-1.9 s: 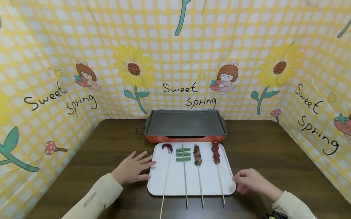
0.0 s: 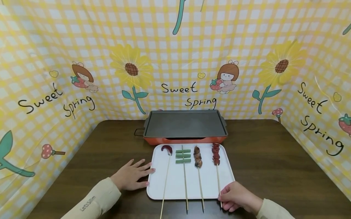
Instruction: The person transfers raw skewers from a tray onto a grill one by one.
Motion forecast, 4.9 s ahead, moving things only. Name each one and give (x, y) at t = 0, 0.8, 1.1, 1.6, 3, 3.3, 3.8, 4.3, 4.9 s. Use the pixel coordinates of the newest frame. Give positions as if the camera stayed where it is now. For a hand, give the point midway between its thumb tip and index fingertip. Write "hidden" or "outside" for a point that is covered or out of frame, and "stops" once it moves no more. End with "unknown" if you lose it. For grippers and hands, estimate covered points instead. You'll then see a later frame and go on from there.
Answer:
red meat skewer: (216, 155) (215, 155) (215, 154) (217, 151) (215, 131) (214, 127) (213, 120) (213, 114) (216, 115)
right hand: (212, 198) (213, 198) (213, 198) (212, 199) (204, 177) (201, 168) (200, 155) (199, 147) (198, 142)

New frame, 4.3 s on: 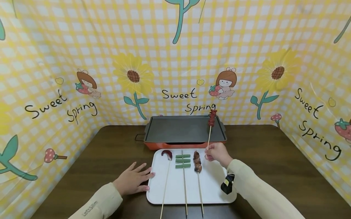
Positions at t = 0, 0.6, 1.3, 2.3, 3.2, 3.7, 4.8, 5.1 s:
brown meat skewer: (197, 162) (197, 162) (197, 162) (197, 162) (197, 158) (195, 155) (200, 127) (200, 119)
right hand: (199, 151) (198, 147) (201, 149) (193, 195) (192, 188) (191, 188) (192, 152) (191, 144)

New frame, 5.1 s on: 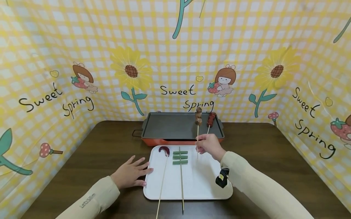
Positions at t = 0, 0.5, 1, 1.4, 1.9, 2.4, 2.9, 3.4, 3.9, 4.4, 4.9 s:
right hand: (189, 141) (188, 136) (190, 134) (189, 135) (189, 137) (191, 138) (187, 139) (182, 179) (182, 211) (174, 209) (174, 203)

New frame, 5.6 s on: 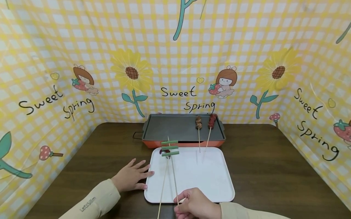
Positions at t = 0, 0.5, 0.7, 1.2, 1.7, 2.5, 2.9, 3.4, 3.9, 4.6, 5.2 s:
green bean skewer: (170, 148) (171, 138) (173, 134) (174, 127) (178, 122) (182, 119) (183, 118) (180, 121) stops
right hand: (168, 205) (166, 190) (167, 185) (167, 175) (170, 166) (173, 158) (172, 153) (171, 152) (170, 150) (165, 171) (160, 199)

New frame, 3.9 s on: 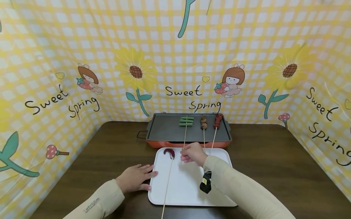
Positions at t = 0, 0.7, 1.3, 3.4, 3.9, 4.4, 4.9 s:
curved dark red sausage skewer: (171, 151) (171, 151) (171, 151) hidden hidden (164, 144) (165, 131)
right hand: (174, 151) (169, 172) (164, 201) unknown

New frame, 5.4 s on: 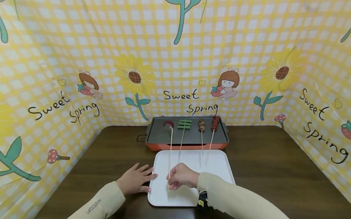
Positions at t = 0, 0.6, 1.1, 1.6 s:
curved dark red sausage skewer: (169, 123) (172, 118) (172, 115) hidden
right hand: (162, 182) (158, 168) (158, 159) unknown

